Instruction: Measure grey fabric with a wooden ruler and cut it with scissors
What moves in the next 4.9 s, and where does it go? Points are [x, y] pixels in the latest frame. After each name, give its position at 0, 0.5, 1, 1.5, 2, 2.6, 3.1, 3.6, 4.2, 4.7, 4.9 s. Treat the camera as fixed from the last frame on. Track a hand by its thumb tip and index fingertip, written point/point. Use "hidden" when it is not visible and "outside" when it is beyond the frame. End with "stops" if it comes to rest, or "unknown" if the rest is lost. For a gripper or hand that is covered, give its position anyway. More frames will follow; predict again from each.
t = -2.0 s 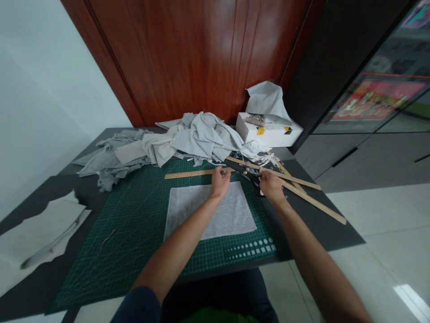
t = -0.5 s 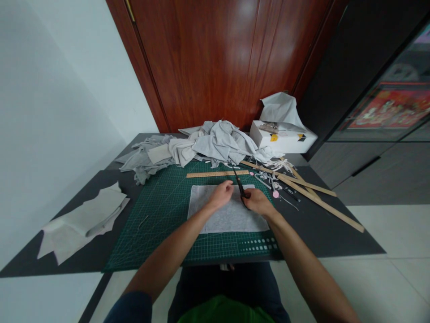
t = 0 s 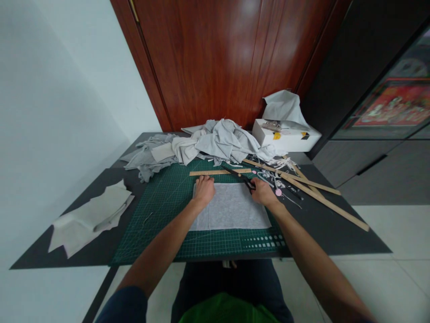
black scissors: [245, 179] [241, 175] [233, 162] [244, 180] [244, 189] [244, 195] [245, 196] [245, 198] [246, 204] stops
grey fabric rectangle: [230, 206] [228, 203] [216, 188] [210, 187] [199, 184] stops
left hand: [210, 185]/[214, 184] [207, 181]/[211, 182] [195, 171]/[199, 170] [234, 188]/[235, 187] [224, 188]/[226, 180] [231, 189]/[231, 191] [232, 189]/[230, 193] [232, 189]/[230, 194] [232, 185]/[231, 191] [232, 192]/[232, 191] [232, 190]/[232, 192]
right hand: [253, 191]/[249, 184] [251, 186]/[246, 180] [240, 174]/[238, 170] [239, 184]/[244, 187] [242, 191]/[245, 198] [243, 195]/[242, 204] [245, 197]/[243, 208] [244, 197]/[244, 210] [244, 202]/[243, 217] [243, 205]/[243, 219] [241, 204]/[243, 218]

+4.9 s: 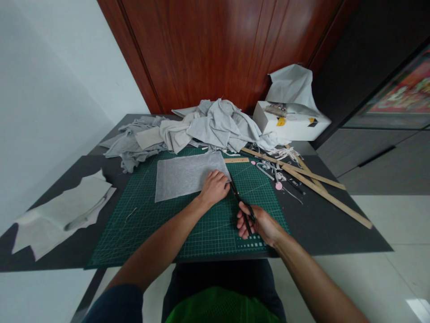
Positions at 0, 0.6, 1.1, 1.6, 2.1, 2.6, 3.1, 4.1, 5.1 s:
black scissors: [242, 205] [241, 204] [240, 202] [240, 203] [239, 202] [239, 201] [239, 199] [238, 195] [236, 192]
right hand: [238, 201]/[239, 217] [236, 200]/[238, 215] [235, 201]/[238, 216] [235, 203]/[238, 216] [235, 204]/[239, 216] [235, 201]/[239, 214] [233, 200]/[237, 211] [232, 198]/[236, 208] [232, 194]/[234, 203]

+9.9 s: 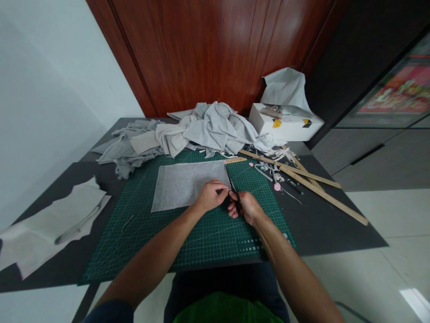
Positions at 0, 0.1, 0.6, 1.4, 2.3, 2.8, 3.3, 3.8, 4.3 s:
black scissors: [234, 191] [235, 191] [235, 190] [234, 188] [235, 189] [241, 186] [245, 180] [246, 181] [251, 183]
grey fabric rectangle: [190, 185] [190, 185] [190, 185] [190, 186] [190, 187] [191, 188] [194, 188] [202, 190] [205, 191]
left hand: [227, 188]/[230, 194] [227, 188]/[230, 194] [227, 189]/[229, 195] [226, 192]/[230, 197] [226, 197]/[227, 204] [218, 183]/[207, 173] [223, 190]/[210, 174] [224, 205]/[220, 180] [213, 179]/[216, 175]
right hand: [229, 193]/[229, 201] [229, 193]/[229, 201] [230, 192]/[229, 200] [228, 189]/[226, 196] [230, 192]/[231, 199] [241, 198]/[245, 203] [250, 192]/[256, 189] [253, 196]/[256, 187] [238, 184]/[236, 185]

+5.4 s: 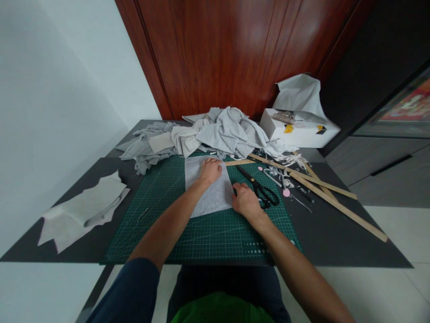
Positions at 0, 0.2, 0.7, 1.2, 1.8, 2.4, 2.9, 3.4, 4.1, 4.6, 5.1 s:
black scissors: [258, 188] [258, 188] [258, 188] [255, 182] [256, 186] [248, 191] [236, 192] [238, 190] [238, 197] [241, 200] [241, 203]
grey fabric rectangle: [208, 188] [209, 190] [207, 188] [206, 182] [203, 179] [204, 180] [200, 178] [203, 178] [198, 175] stops
left hand: [220, 167]/[222, 164] [221, 169]/[222, 166] [215, 164]/[214, 161] [227, 187]/[225, 177] [222, 184]/[222, 181] [224, 188]/[223, 191] [214, 182]/[217, 185] [224, 193]/[223, 187] [222, 187]/[222, 187] [223, 187]/[223, 189] [222, 182]/[222, 186]
right hand: [235, 195]/[233, 191] [237, 199]/[234, 195] [236, 197]/[233, 193] [259, 192]/[256, 190] [265, 202]/[265, 199] [252, 203]/[249, 199] [239, 207]/[236, 201] [235, 193]/[239, 202] [237, 196]/[238, 207] [244, 201]/[243, 216] [245, 204]/[244, 219]

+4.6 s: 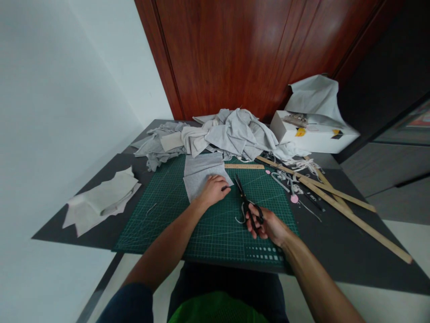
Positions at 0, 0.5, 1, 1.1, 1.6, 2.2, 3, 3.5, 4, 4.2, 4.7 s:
right hand: [248, 203]/[247, 218] [249, 206]/[248, 221] [247, 206]/[247, 221] [247, 205]/[246, 220] [246, 207]/[247, 221] [246, 209]/[249, 222] [246, 210]/[252, 223] [245, 211]/[252, 221] [245, 212]/[251, 222] [243, 211]/[249, 222] [243, 209]/[248, 221]

